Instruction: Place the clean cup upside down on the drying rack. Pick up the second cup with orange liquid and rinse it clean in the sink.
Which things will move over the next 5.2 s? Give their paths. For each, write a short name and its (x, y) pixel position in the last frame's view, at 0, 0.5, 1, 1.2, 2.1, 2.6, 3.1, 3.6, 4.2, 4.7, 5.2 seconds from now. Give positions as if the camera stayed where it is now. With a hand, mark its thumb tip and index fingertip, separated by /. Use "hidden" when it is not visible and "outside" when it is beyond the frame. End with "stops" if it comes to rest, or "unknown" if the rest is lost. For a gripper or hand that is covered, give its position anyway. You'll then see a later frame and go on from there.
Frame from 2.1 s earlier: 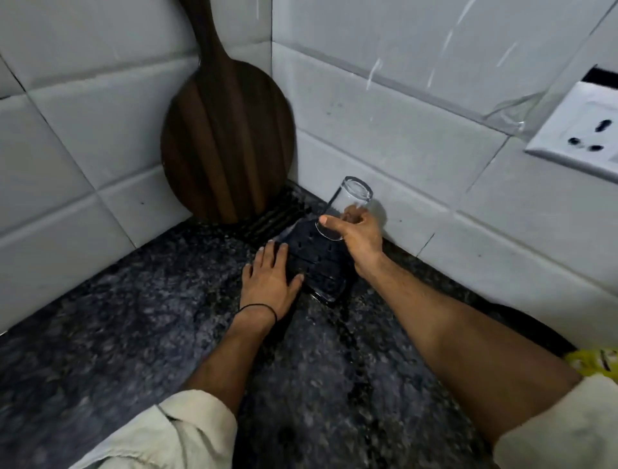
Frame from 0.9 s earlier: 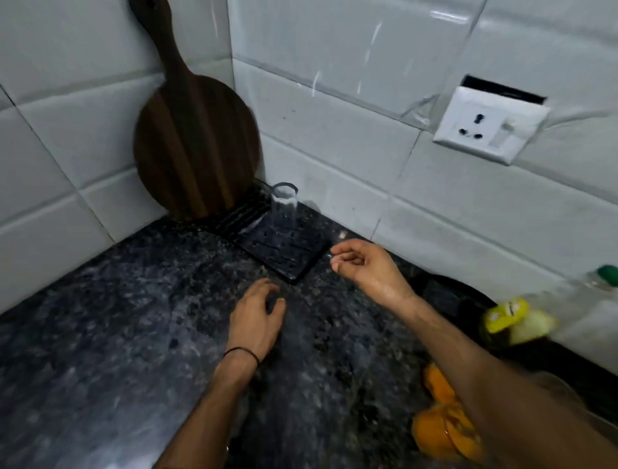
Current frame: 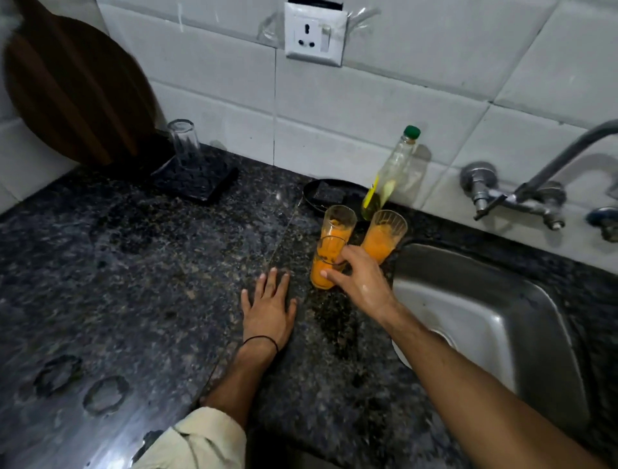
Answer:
faceted drinking glass: (327, 263) (419, 299) (513, 297) (520, 289) (513, 293) (512, 299) (511, 304) (510, 310) (502, 306) (502, 288) (495, 290)
metal tap lever handle: (491, 206) (491, 206) (509, 203) (500, 191) (496, 208) stops
left hand: (293, 296)/(285, 271) (354, 279)/(360, 279) (517, 223)/(491, 208) (500, 194)/(484, 188) (553, 304)/(525, 286) (540, 298)/(529, 287) (533, 288)/(528, 284) (546, 305)/(534, 287) (526, 300)/(529, 288) (530, 311)/(540, 285) (516, 317)/(531, 286)
right hand: (323, 274)/(336, 270) (417, 304)/(427, 303) (518, 298)/(537, 304) (533, 288)/(547, 294) (541, 266)/(548, 286) (515, 265)/(524, 290) (517, 259)/(526, 287) (519, 261)/(525, 285) (516, 281)/(523, 297) (530, 307)/(507, 294) (529, 314)/(501, 299)

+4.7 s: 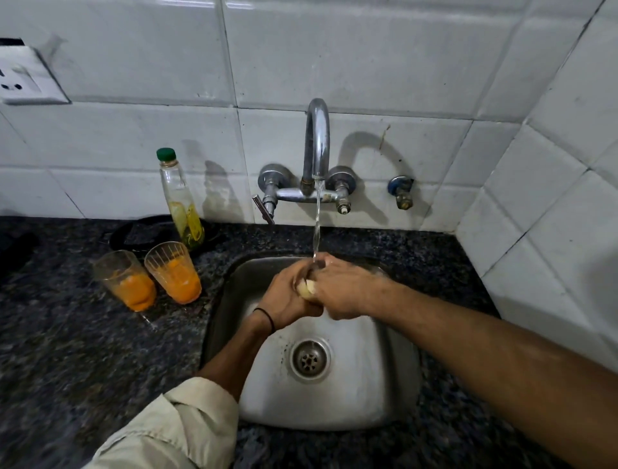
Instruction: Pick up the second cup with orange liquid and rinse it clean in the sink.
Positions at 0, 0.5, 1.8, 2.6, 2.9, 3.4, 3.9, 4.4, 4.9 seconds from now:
faceted drinking glass: (308, 286) (304, 290) (293, 321) (303, 324) (306, 319) (310, 310) (298, 320) (298, 289) (295, 279)
left hand: (325, 304)/(326, 275) (311, 316)/(319, 279) (269, 332)/(272, 308) (326, 318)/(322, 302) (309, 284)/(303, 277) (329, 302)/(323, 285) (321, 319)/(326, 302) (310, 314)/(314, 275) (308, 300)/(309, 272)
right hand: (322, 301)/(305, 293) (329, 307)/(302, 299) (292, 289)/(274, 308) (285, 284)/(300, 306) (286, 260)/(296, 288) (294, 264)/(304, 284) (284, 281)/(297, 303) (331, 308)/(299, 303) (311, 305)/(289, 296)

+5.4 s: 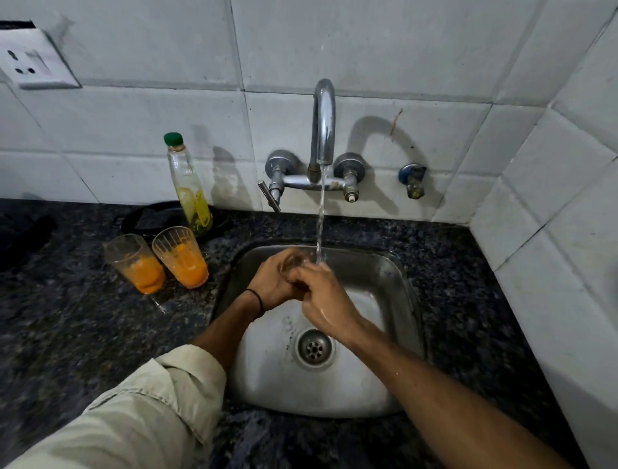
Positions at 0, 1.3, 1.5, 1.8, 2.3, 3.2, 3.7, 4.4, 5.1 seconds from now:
faceted drinking glass: (297, 269) (306, 285) (313, 277) (296, 282) (310, 301) (295, 324) (307, 302) (309, 287) hidden
left hand: (306, 290)/(311, 262) (310, 311)/(316, 278) (318, 297)/(318, 267) (307, 302)/(304, 276) (298, 312)/(302, 282) (316, 326)/(317, 310) (326, 298)/(325, 286) (330, 274)/(326, 264) (323, 260)/(318, 257)
right hand: (306, 295)/(284, 281) (333, 302)/(302, 293) (312, 302)/(290, 294) (315, 300)/(293, 295) (313, 290)/(301, 290) (285, 288)/(295, 305) (291, 263)/(306, 286) (297, 239)/(310, 266) (298, 228)/(307, 260)

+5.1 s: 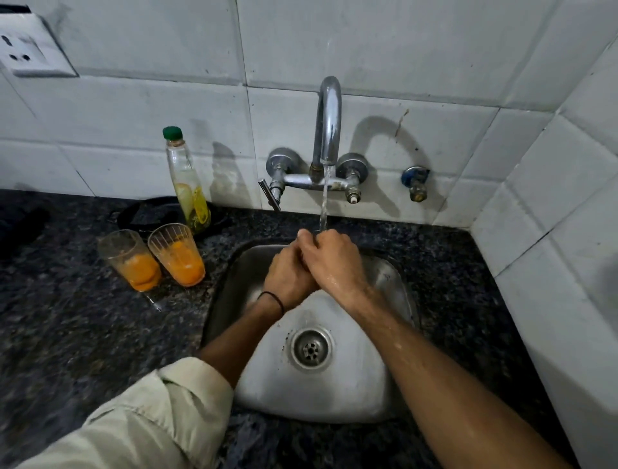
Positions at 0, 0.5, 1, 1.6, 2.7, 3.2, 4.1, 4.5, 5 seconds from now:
faceted drinking glass: hidden hidden (310, 265) (300, 266) (309, 310) (312, 291) (293, 281) (310, 310) (316, 299)
left hand: (323, 262)/(318, 258) (321, 259)/(317, 251) (330, 284)/(324, 258) (315, 271)/(312, 262) (330, 302)/(329, 290) (313, 320)/(323, 279) (309, 287)/(305, 278) (323, 313)/(313, 290) (328, 316)/(321, 300)
right hand: (299, 229)/(307, 262) (296, 235)/(296, 252) (319, 281)/(306, 278) (299, 276)/(297, 281) (296, 263)/(306, 285) (328, 306)/(306, 303) (287, 266)/(290, 283) (314, 296)/(305, 297) (324, 274)/(319, 290)

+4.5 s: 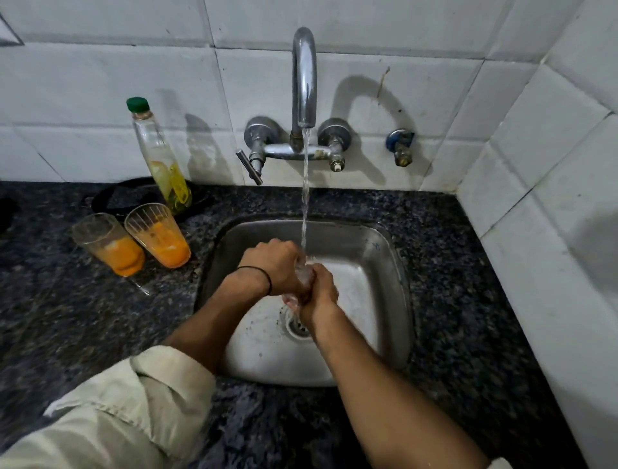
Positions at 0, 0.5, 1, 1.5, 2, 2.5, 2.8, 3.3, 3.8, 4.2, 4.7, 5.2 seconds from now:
faceted drinking glass: (299, 282) (305, 271) (303, 269) (301, 268) (299, 265) (291, 232) (300, 243) (287, 250) (284, 239) (292, 245) (291, 244) (299, 266)
left hand: (312, 283)/(301, 262) (318, 286)/(310, 272) (303, 250)/(307, 257) (318, 247)/(316, 242) (314, 253)/(314, 237) (296, 233)/(298, 232) (315, 270)/(316, 235) (298, 273)/(299, 240) (293, 245)/(292, 235) (306, 269)/(305, 235) (307, 261)/(299, 225) (320, 265)/(317, 250)
right hand: (303, 268)/(294, 269) (312, 246)/(308, 262) (277, 231)/(287, 251) (286, 214)/(294, 236) (271, 210)/(285, 235) (276, 244)/(273, 245) (323, 256)/(302, 258) (312, 263)/(283, 256) (279, 265)/(274, 250) (299, 266)/(288, 263) (294, 265)/(289, 260) (297, 269)/(303, 278)

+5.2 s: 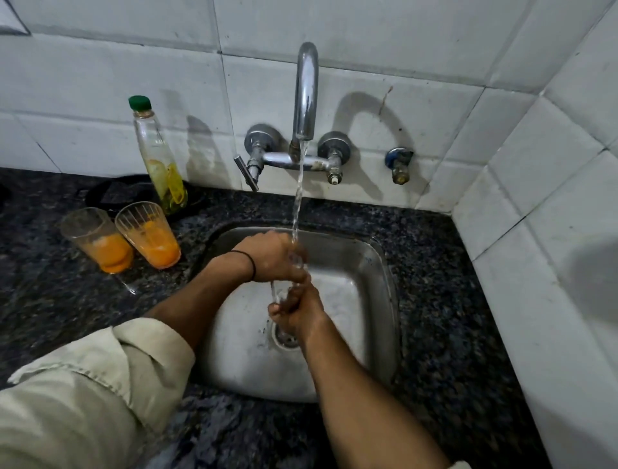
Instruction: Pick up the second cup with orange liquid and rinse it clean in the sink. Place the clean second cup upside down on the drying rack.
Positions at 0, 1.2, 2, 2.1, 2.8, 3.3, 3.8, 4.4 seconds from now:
faceted drinking glass: (289, 276) (285, 243) (281, 312) (279, 311) (168, 271) outside outside outside
left hand: (309, 277)/(308, 261) (252, 175)/(251, 175) (299, 317)/(286, 282) (300, 319)/(287, 284) (128, 259)/(126, 237) outside outside outside
right hand: (287, 279)/(292, 288) (272, 224)/(296, 241) (305, 317)/(288, 316) (300, 321)/(292, 309) (169, 295)/(196, 263) outside outside outside

